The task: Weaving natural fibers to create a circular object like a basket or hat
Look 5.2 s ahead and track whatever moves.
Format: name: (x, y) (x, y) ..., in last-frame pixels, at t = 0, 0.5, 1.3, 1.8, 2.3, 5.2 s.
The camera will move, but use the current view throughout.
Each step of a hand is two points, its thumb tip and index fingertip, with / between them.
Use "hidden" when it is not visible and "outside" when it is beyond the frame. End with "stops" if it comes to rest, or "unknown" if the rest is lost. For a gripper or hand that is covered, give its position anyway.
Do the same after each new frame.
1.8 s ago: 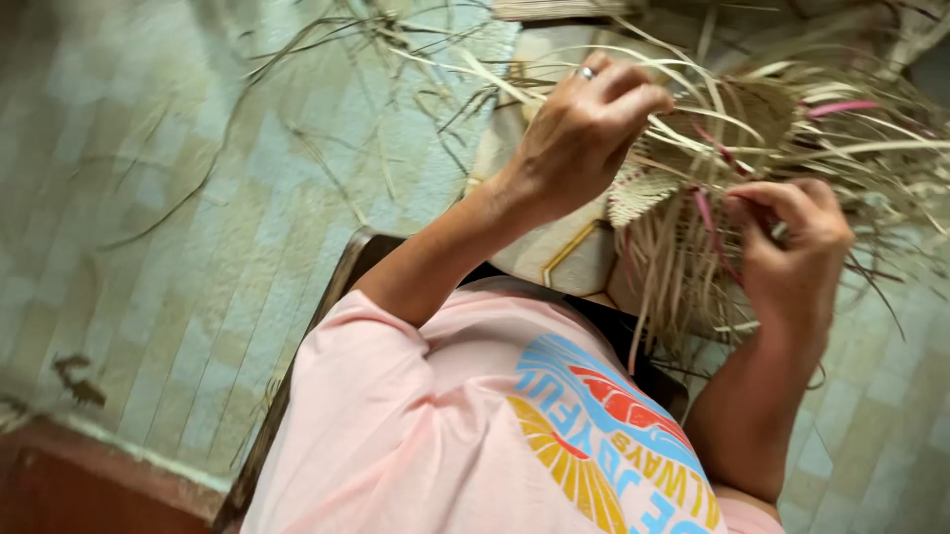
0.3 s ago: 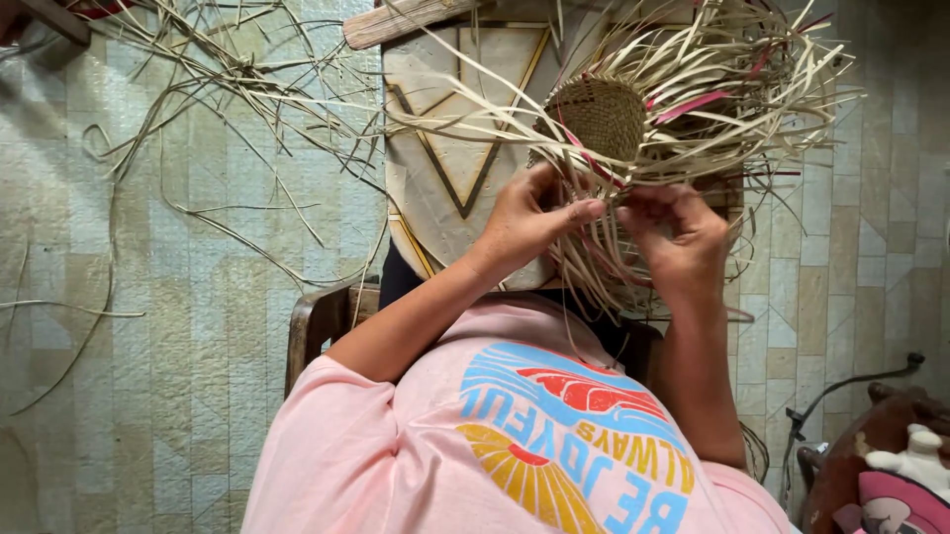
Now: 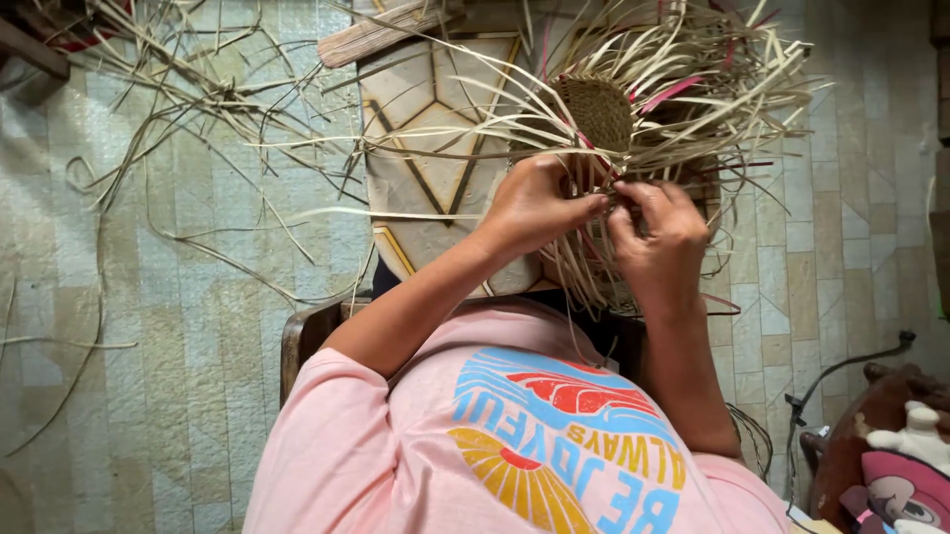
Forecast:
partly woven straw basket with loose natural and pink strands: (594, 136) (605, 150) (605, 153) (600, 151) stops
left hand: (614, 198)/(587, 189) (627, 195)/(630, 187) (613, 185)/(606, 194) (614, 188)/(604, 199) (578, 206)/(579, 204) (492, 422)/(483, 437)
right hand: (620, 200)/(617, 189) (794, 216)/(781, 208) (641, 215)/(645, 207) (631, 215)/(642, 212) (610, 241)/(614, 232) (649, 248)/(642, 243)

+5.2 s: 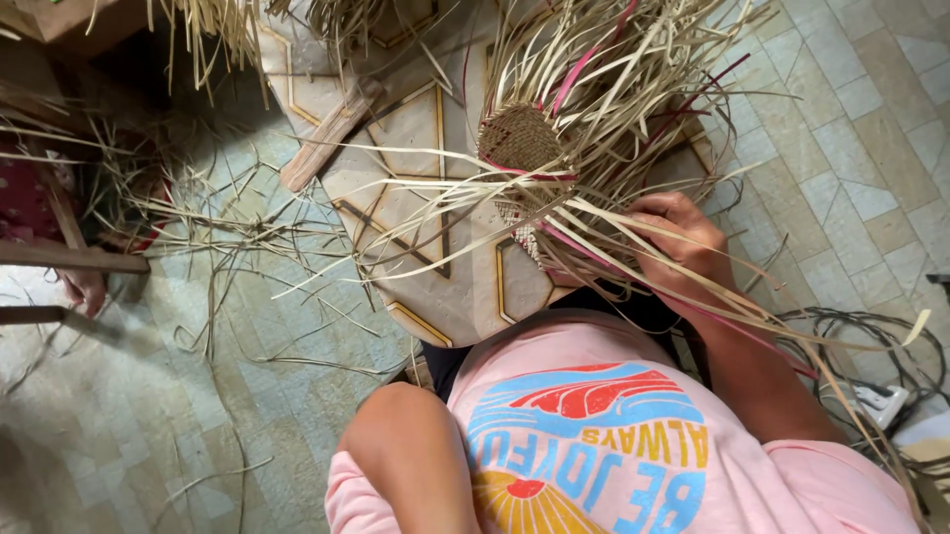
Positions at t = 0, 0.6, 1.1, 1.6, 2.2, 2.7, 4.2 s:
partly woven straw basket with loose natural and pink strands: (531, 160) (527, 172) (530, 182) (535, 189) (544, 192) (555, 198) (562, 146)
left hand: (527, 459)/(523, 476) (515, 237)/(510, 215) (543, 264)/(546, 256) (550, 267)/(551, 259) (565, 262)/(568, 260) (577, 281)/(578, 267) (602, 202)/(608, 191)
right hand: (625, 225)/(613, 224) (613, 223)/(623, 191) (594, 237)/(591, 210) (597, 244)/(587, 225) (591, 258)/(580, 254) (585, 271)/(577, 273) (805, 367)/(734, 317)

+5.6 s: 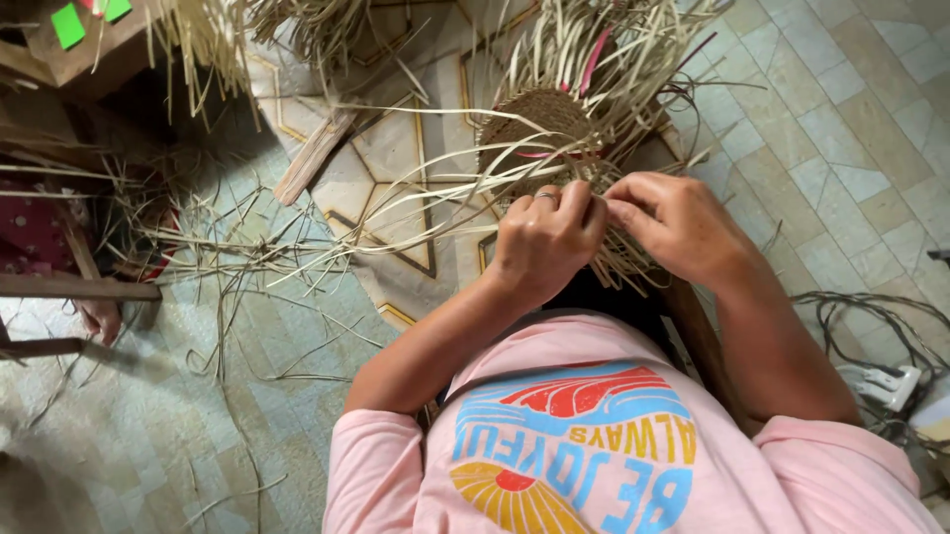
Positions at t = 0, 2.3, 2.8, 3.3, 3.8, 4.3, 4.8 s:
partly woven straw basket with loose natural and pink strands: (542, 145) (532, 145) (539, 152) (527, 163) (528, 172) (542, 175) (555, 179)
left hand: (584, 203)/(586, 211) (554, 186)/(547, 190) (562, 203)/(566, 195) (547, 235)/(549, 224) (551, 243)/(548, 234) (570, 238)/(567, 235) (577, 246)/(577, 247)

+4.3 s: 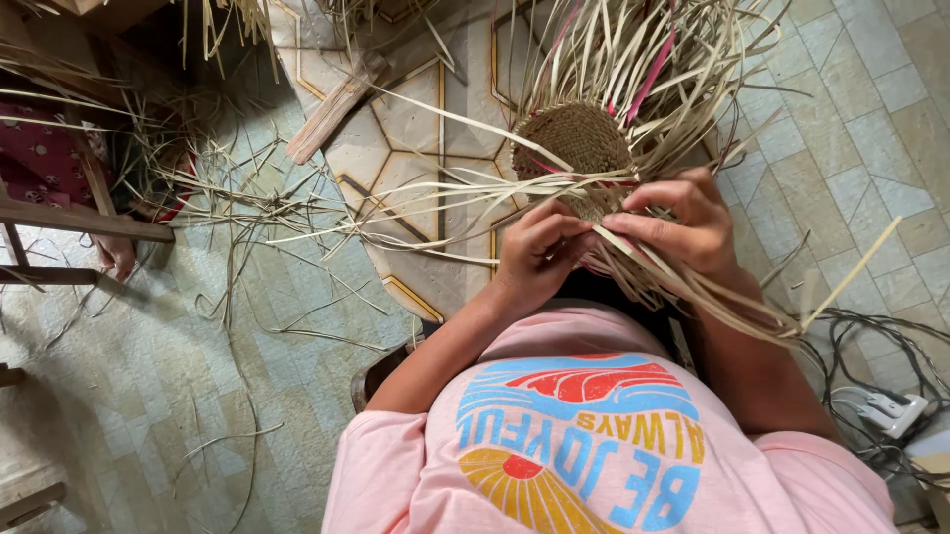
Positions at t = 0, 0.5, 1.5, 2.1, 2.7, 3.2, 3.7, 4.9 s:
partly woven straw basket with loose natural and pink strands: (573, 160) (587, 166) (551, 129) (494, 131) (494, 146) (501, 143) (499, 142) (515, 144)
left hand: (594, 231)/(592, 227) (600, 240)/(601, 241) (580, 220)/(584, 208) (507, 204)/(508, 198) (510, 224)/(510, 214) (520, 220)/(520, 211) (515, 215)/(514, 207) (529, 227)/(531, 221)
right hand: (615, 237)/(605, 224) (603, 236)/(603, 236) (583, 231)/(593, 208) (578, 215)/(574, 179) (551, 226)/(533, 206) (552, 222)/(541, 215) (523, 237)/(515, 233) (539, 231)/(531, 223)

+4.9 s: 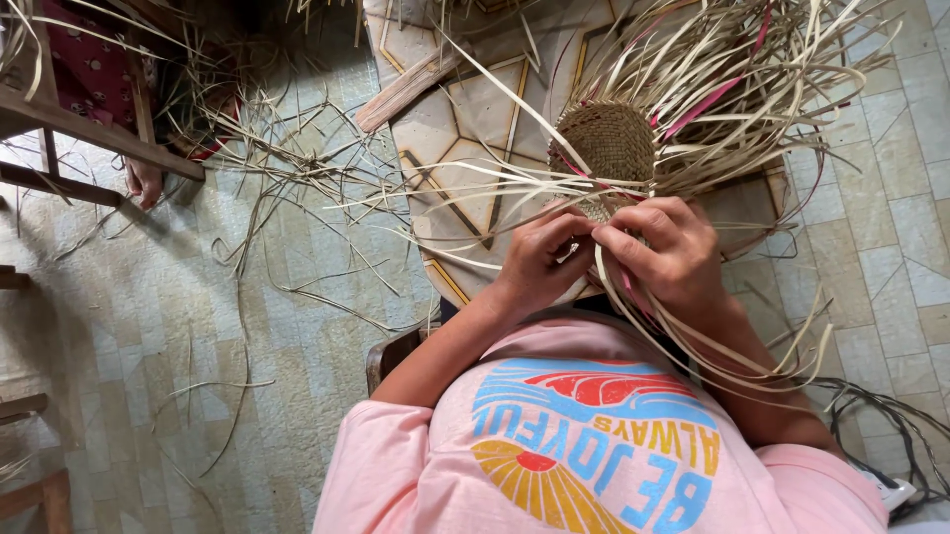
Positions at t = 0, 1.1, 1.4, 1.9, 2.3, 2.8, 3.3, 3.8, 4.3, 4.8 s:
left hand: (597, 240)/(601, 235) (587, 242)/(602, 229) (573, 233)/(596, 233) (600, 255)/(610, 250) (602, 250)/(612, 239) (607, 240)/(608, 227) (604, 248)/(616, 234) (602, 230)/(602, 228) (596, 229)/(598, 221) (590, 217)/(594, 210)
right hand: (610, 246)/(603, 237) (606, 281)/(603, 278) (608, 284)/(601, 278) (623, 256)/(621, 238) (619, 249)/(632, 241) (598, 272)/(602, 272) (604, 278)/(606, 274) (838, 294)/(867, 257) (620, 237)/(639, 200) (605, 256)/(598, 239)

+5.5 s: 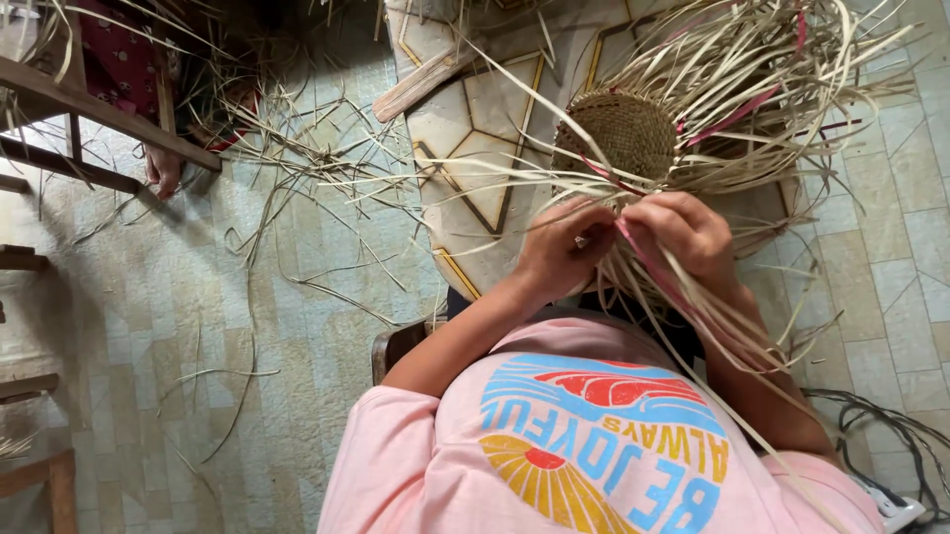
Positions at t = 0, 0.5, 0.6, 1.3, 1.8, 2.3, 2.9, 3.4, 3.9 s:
left hand: (619, 231)/(618, 222) (617, 229)/(624, 216) (610, 223)/(618, 215) (610, 220)/(610, 210) (624, 230)/(627, 217) (626, 235)/(627, 231) (619, 220)/(618, 206) (607, 215)/(606, 204) (625, 231)/(627, 212)
right hand: (632, 225)/(625, 216) (628, 243)/(624, 239) (628, 246)/(626, 247) (637, 234)/(628, 218) (628, 224)/(630, 212) (629, 239)/(637, 235) (644, 245)/(638, 224) (624, 236)/(615, 233) (626, 231)/(626, 225)

